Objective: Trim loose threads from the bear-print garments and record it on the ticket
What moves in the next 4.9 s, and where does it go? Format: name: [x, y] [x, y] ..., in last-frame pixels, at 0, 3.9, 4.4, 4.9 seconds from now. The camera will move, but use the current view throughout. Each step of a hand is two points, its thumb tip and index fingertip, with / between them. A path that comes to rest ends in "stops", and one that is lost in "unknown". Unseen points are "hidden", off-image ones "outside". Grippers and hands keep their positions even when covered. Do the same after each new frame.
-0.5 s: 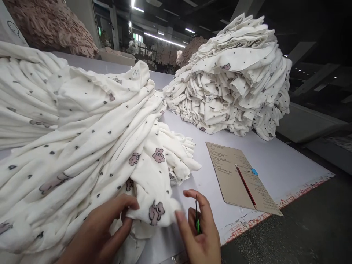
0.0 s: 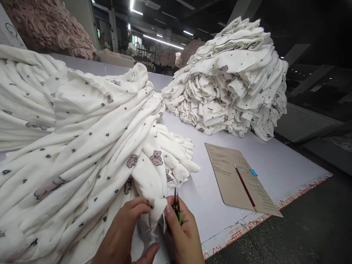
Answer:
green-handled thread snips: [177, 208] hidden hidden [162, 249]
left hand: [146, 233]/[150, 211] [131, 227]/[146, 227] [132, 226]/[147, 224] [141, 221]/[145, 218]

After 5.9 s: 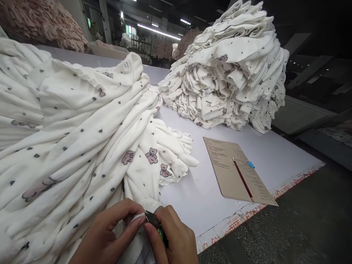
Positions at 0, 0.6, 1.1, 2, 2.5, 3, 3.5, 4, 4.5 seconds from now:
green-handled thread snips: [157, 226] [167, 210] [155, 227] [177, 215] [196, 169] [164, 196] [173, 175] [172, 180] [152, 212]
white bear-print garment: [143, 183] [144, 183] [143, 182] hidden hidden [75, 188] stops
white bear-print garment: [168, 165] [168, 165] [168, 165] [168, 165] [158, 169] [142, 181] [151, 187] [145, 198] [132, 187]
left hand: [144, 216]/[144, 222] [148, 217]/[147, 224] [144, 211]/[149, 209] unknown
right hand: [147, 223]/[147, 224] [153, 206]/[154, 221] [145, 225]/[147, 223] [169, 211]/[167, 220] [189, 170]/[188, 165] [153, 193]/[150, 196] [163, 172]/[153, 174] [164, 175]/[156, 168] [132, 213]/[142, 193]

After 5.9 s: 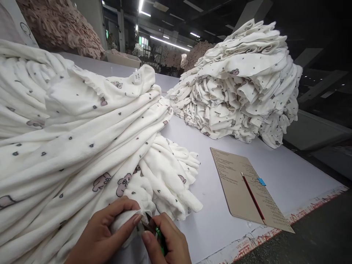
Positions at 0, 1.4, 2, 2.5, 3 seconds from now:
green-handled thread snips: [156, 232] [189, 218] [174, 244] [186, 225] [183, 240]
white bear-print garment: [135, 205] [128, 213] [119, 191] stops
white bear-print garment: [168, 183] [164, 199] [139, 210] [149, 212] [148, 208]
left hand: [139, 215]/[139, 215] [128, 243]/[129, 218] unknown
right hand: [142, 231]/[143, 235] [173, 210]/[164, 210] [158, 233]/[158, 234] [172, 218]/[166, 233] [163, 219]/[164, 220]

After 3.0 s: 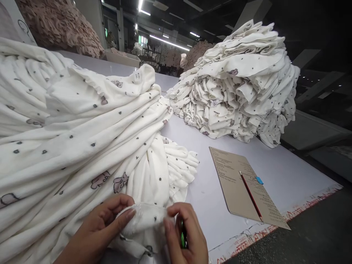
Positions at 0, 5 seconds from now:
green-handled thread snips: [182, 236] [156, 244]
left hand: [137, 208]/[135, 209] [125, 218]/[135, 220]
right hand: [162, 216]/[164, 217] [139, 237]/[144, 238]

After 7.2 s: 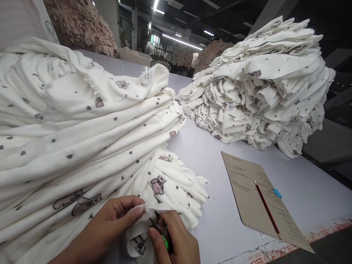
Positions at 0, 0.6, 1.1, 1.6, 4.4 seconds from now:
green-handled thread snips: hidden [159, 227] [196, 243] [170, 242] outside
white bear-print garment: [141, 216] [139, 221] [147, 241] hidden hidden
white bear-print garment: hidden hidden [118, 216] [146, 220] [144, 233]
left hand: [146, 206]/[147, 210] [150, 214]/[149, 225] [119, 209]/[122, 202] [138, 229]/[141, 231] [136, 240]/[145, 232]

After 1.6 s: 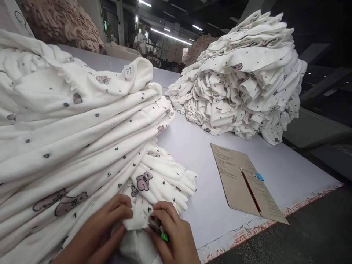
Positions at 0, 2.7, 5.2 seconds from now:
green-handled thread snips: [160, 230] [156, 251] [189, 222]
white bear-print garment: [136, 211] [134, 223] [129, 234]
white bear-print garment: [157, 186] [157, 186] [156, 202]
left hand: [128, 220]/[132, 222] [126, 230]/[135, 222] [141, 249]/[143, 210]
right hand: [151, 229]/[151, 219] [133, 248]/[144, 241] [177, 216]/[166, 221]

